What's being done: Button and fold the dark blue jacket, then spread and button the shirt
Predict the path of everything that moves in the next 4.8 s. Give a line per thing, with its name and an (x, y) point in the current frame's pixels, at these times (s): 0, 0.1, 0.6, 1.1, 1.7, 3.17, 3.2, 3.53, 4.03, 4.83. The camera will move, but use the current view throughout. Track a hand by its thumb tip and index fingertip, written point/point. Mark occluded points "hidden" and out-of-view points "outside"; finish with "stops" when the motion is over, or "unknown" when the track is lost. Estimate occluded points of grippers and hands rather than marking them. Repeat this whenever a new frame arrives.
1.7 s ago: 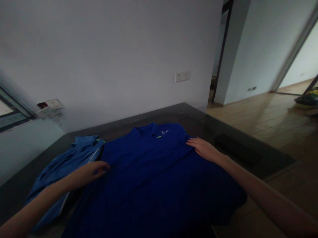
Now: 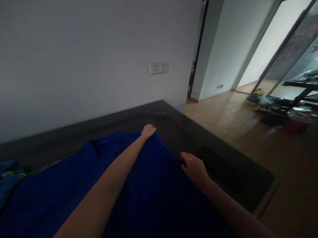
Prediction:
dark blue jacket: (129, 198) (129, 199) (128, 200) (126, 199) (125, 198) (95, 222) (96, 221) (99, 225) outside (112, 235)
left hand: (156, 128)/(155, 131) (156, 129)/(155, 131) (153, 128)/(155, 127) (156, 132)/(158, 127) (157, 132)/(160, 129) (178, 171)/(177, 157) (178, 171)/(178, 157) (179, 173)/(179, 158) (161, 161)/(165, 151) outside
right hand: (185, 162)/(182, 163) (184, 161)/(182, 162) (184, 161)/(182, 161) (183, 161)/(174, 158) (191, 154)/(182, 151) (187, 191)/(182, 177) (188, 191)/(183, 177) (181, 185)/(180, 172) (174, 168)/(167, 156) (152, 141)/(150, 136)

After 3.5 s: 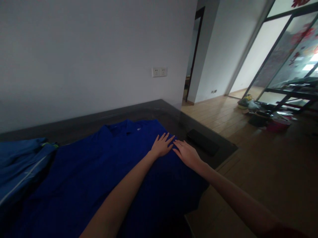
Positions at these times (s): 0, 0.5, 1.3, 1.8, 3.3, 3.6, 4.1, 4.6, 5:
dark blue jacket: (119, 173) (114, 178) (127, 183) (127, 182) (131, 180) stops
left hand: (174, 145)/(174, 136) (161, 135)/(165, 129) (75, 185)/(69, 186) (56, 165)/(55, 164) (103, 173)/(104, 162) (104, 177)/(104, 162) unknown
right hand: (175, 150)/(175, 144) (170, 133)/(166, 128) (154, 127)/(152, 124) (154, 128)/(153, 124) (149, 130)/(150, 126) (150, 130)/(151, 125) (150, 130)/(151, 125) (150, 130)/(151, 126) (157, 124)/(155, 123)

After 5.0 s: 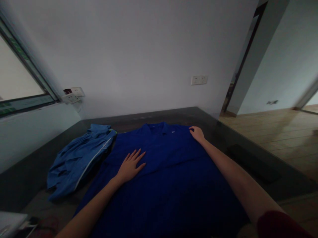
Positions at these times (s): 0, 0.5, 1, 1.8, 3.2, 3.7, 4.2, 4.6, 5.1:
right hand: (191, 130)/(189, 129) (191, 129)/(189, 128) (193, 128)/(190, 128) (196, 135)/(199, 135) unknown

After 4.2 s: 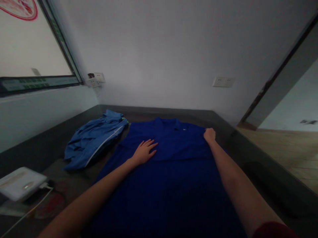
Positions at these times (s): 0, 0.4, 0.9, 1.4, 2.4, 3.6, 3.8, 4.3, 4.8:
dark blue jacket: (168, 171) (166, 170) (160, 174) (156, 177) (161, 179) (206, 174) (214, 180) (216, 185) (212, 182)
left hand: (156, 151)/(158, 144) (143, 138)/(146, 135) (89, 169)/(86, 177) outside/(80, 235) outside outside outside (204, 156)/(208, 153) (176, 131)/(173, 128)

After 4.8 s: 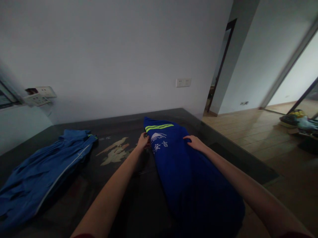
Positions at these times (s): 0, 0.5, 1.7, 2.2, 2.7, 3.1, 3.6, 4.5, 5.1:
dark blue jacket: (189, 172) (176, 171) (140, 179) (138, 181) (139, 182) (140, 179) (136, 182) (136, 183) (138, 179)
left hand: (150, 135)/(147, 132) (142, 136)/(138, 129) outside outside outside outside outside outside outside
right hand: (188, 143)/(183, 139) (179, 140)/(173, 136) (187, 213)/(170, 210) (179, 205)/(164, 205) unknown

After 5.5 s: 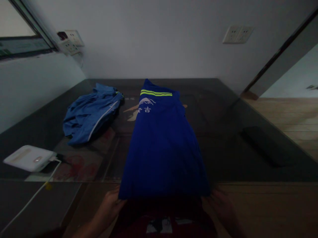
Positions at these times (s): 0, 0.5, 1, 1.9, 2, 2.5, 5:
dark blue jacket: (163, 138) (163, 139) (164, 141) (163, 141) (162, 139) (158, 132) (157, 121)

